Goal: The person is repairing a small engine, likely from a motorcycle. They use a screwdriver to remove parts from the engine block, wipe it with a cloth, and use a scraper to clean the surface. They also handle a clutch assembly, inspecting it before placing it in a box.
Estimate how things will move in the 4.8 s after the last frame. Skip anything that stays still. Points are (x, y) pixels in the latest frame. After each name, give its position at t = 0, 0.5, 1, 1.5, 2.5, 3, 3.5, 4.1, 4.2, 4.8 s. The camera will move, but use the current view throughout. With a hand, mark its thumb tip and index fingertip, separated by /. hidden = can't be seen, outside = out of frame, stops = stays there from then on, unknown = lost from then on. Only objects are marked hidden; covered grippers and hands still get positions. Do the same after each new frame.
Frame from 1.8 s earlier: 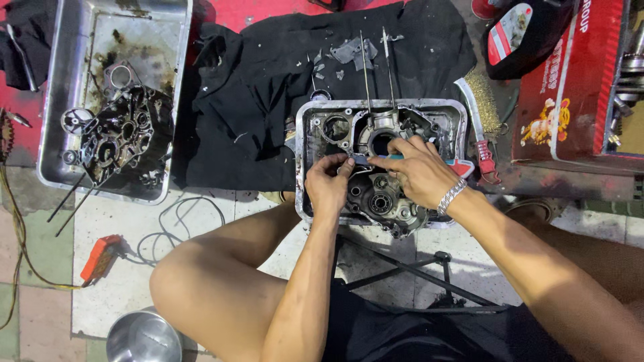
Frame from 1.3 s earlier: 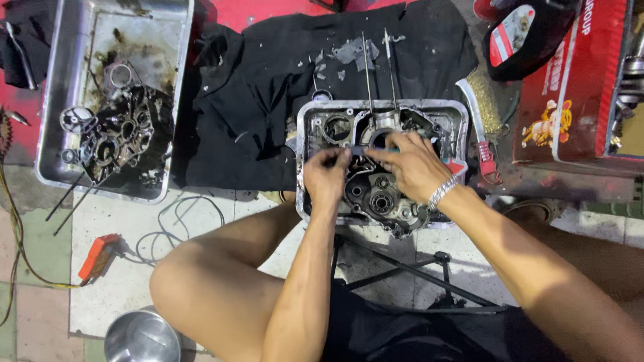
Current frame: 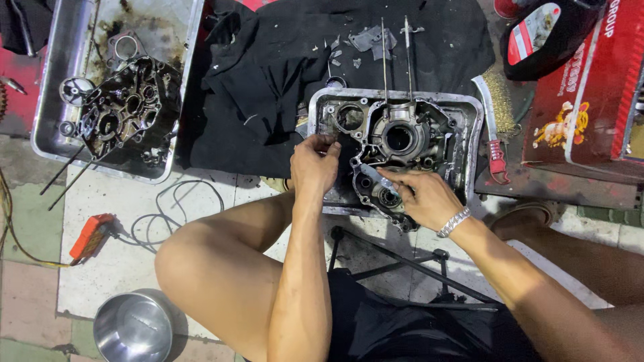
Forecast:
teal and red utility knife: (399, 189) (396, 189) (394, 188) (392, 188) (393, 188) (394, 186) (390, 183) (392, 182) (393, 181) (387, 176)
left hand: (336, 144)/(329, 142) (347, 155)/(334, 166) (354, 182)/(342, 188) (353, 179)/(344, 181) (354, 179)/(342, 179) (353, 177)/(342, 178) (353, 177)/(342, 177) (353, 171)/(344, 172) (354, 172)/(344, 173) (353, 163)/(342, 167)
right hand: (398, 187)/(376, 167) (388, 195)/(381, 171) (396, 203)/(367, 179) (397, 208)/(369, 180) (389, 205)/(369, 180) (396, 206)/(370, 179) (392, 202)/(370, 179) (391, 197)/(368, 175) (391, 196)/(367, 173) (392, 195)/(369, 168)

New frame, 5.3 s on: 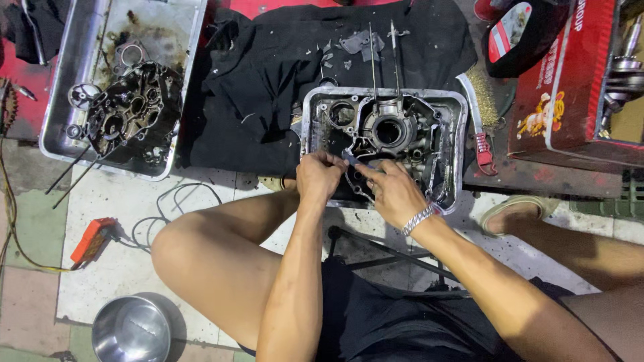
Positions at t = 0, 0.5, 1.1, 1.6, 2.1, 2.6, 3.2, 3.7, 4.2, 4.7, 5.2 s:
teal and red utility knife: (374, 169) (361, 161) (363, 159) (367, 159) (369, 148) (371, 146) (373, 137) (394, 180) (435, 85) (421, 44) (459, 45)
left hand: (347, 160)/(338, 165) (350, 156)/(339, 165) (350, 158)/(337, 166) (352, 157)/(337, 156) (356, 148)/(345, 144) (356, 145)/(343, 143) (347, 137)/(336, 140) (387, 162)/(369, 165) (425, 107)/(399, 104) (429, 63)/(400, 44) (522, 105)/(511, 100)
right hand: (381, 189)/(356, 161) (376, 181)/(361, 161) (378, 183)/(362, 160) (378, 179)/(361, 159) (390, 172)/(370, 151) (392, 170)/(370, 147) (393, 161)/(376, 138) (396, 144)/(401, 123) (497, 158)/(487, 133) (632, 125)/(634, 109) outside

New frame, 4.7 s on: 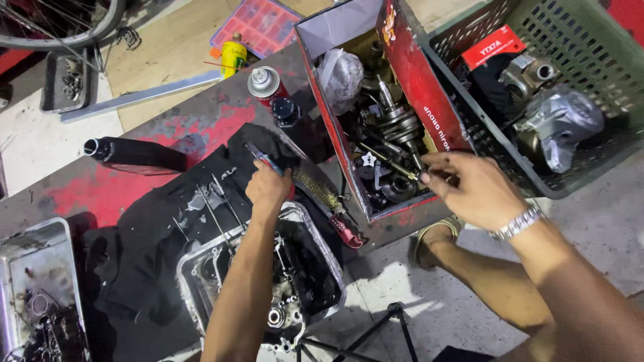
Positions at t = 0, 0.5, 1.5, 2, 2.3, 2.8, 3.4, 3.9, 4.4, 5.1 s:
teal and red utility knife: (270, 165) (268, 181) stops
silver clutch shoe assembly: (397, 187) (397, 187) (397, 187) (397, 198) (403, 200) (395, 177) (389, 183) (409, 191) (424, 182) (415, 196)
dark round clutch drum: (372, 55) (372, 55) (372, 55) (372, 55) (372, 55) (372, 55) (367, 64) (364, 69) (344, 78) (266, 166)
red cardboard box lid: (423, 80) (421, 89) (410, 81) (417, 80) (431, 81) (426, 84) (422, 97) stops
left hand: (290, 169)/(261, 168) (338, 201)/(331, 198) (384, 194)/(382, 191) (394, 197)/(382, 195) (395, 188)/(389, 185) (387, 183)/(377, 165) (353, 177)/(355, 194) (364, 81)/(353, 60) (340, 83)/(340, 72) (228, 188)/(237, 186)
right hand: (425, 178)/(426, 157) (433, 183)/(436, 164) (425, 173)/(426, 157) (428, 171)/(426, 155) (426, 170)/(428, 151) (427, 167)/(429, 151) (411, 171)/(386, 172) (437, 178)/(413, 172) (467, 167)/(437, 164) (467, 177)/(413, 162)

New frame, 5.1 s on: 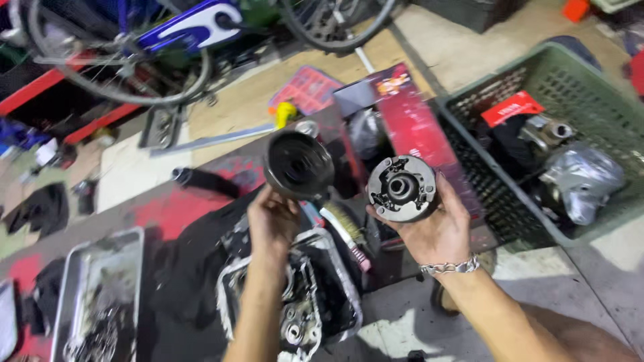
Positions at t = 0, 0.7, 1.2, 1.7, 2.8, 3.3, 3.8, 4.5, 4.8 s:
dark round clutch drum: (298, 164) (325, 261) (321, 274) (331, 264) (307, 282) (311, 283) (305, 278) (309, 277) (304, 278)
left hand: (269, 182)/(275, 180) (301, 263)/(314, 257) (313, 273)/(322, 265) (314, 277)/(323, 272) (278, 277)/(290, 289) (288, 300)/(293, 283) (299, 299)/(274, 267) (326, 295)/(285, 260) (319, 302)/(282, 268)
right hand: (442, 176)/(405, 164) (310, 319)/(312, 238) (299, 325)/(286, 260) (331, 242)/(328, 232) (331, 288)/(325, 264) (338, 260)/(333, 254) (333, 248)/(299, 261) (334, 261)/(316, 255) (324, 269)/(309, 250)

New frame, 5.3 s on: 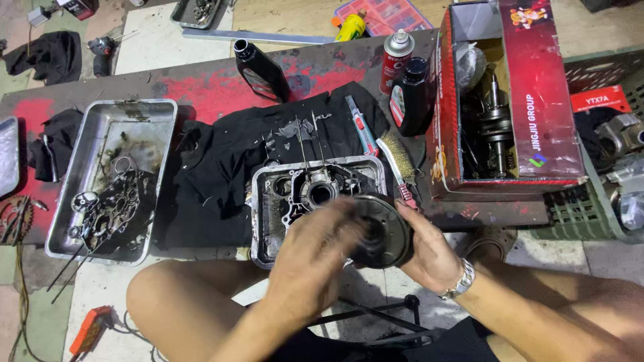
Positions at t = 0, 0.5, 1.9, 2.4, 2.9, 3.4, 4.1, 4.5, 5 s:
dark round clutch drum: (378, 230) (367, 234) (369, 237) (369, 239) (372, 234) (382, 219) (393, 215) (384, 221) (396, 216)
left hand: (350, 266)/(360, 226) (345, 231)/(351, 220) (377, 249)/(341, 209) (370, 270)/(385, 249) (356, 235)/(342, 212) (359, 221)/(367, 214) (344, 212)/(346, 199) (362, 220)/(363, 210) (412, 262)/(395, 167)
right hand: (405, 209)/(374, 214) (372, 248)/(369, 205) (389, 233)/(372, 212) (393, 226)/(363, 223) (387, 222)/(364, 213) (381, 229)/(383, 195) (416, 213)/(385, 193) (389, 230)/(382, 194) (423, 210)/(395, 199)

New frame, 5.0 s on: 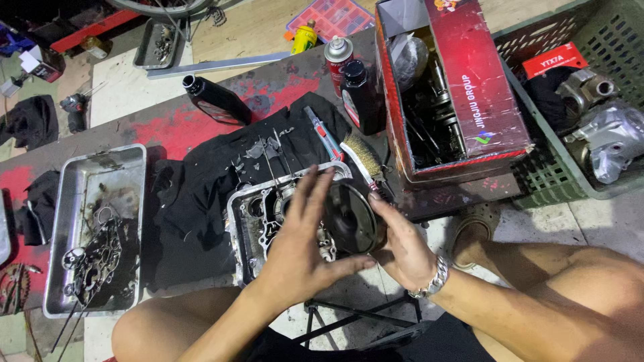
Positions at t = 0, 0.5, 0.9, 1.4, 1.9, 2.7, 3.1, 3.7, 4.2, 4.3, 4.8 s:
dark round clutch drum: (351, 217) (381, 83) (379, 36) (419, 37) (415, 56) (416, 50) (415, 61) (434, 41) stops
red cardboard box lid: (473, 70) (473, 70) (452, 70) (485, 66) (480, 69) (481, 69) (487, 67) (486, 70) (478, 64) (497, 58) (478, 56)
left hand: (366, 262)/(327, 174) (377, 151)/(346, 69) (383, 84)/(357, 33) (426, 79)/(404, 33) (417, 92)/(402, 50) (404, 91)/(407, 42) (402, 91)/(408, 59) (391, 84)/(388, 70) (376, 128)/(377, 113) (386, 130)/(384, 118) (377, 122)/(379, 110)
right hand: (379, 205)/(352, 199) (399, 125)/(377, 128) (418, 156)/(434, 121) (455, 152)/(485, 111) (452, 151)/(480, 115) (454, 152)/(478, 115) (454, 152)/(479, 113) (450, 155)/(475, 116) (447, 145)/(481, 104) (465, 134)/(505, 100) (464, 120)/(485, 101)

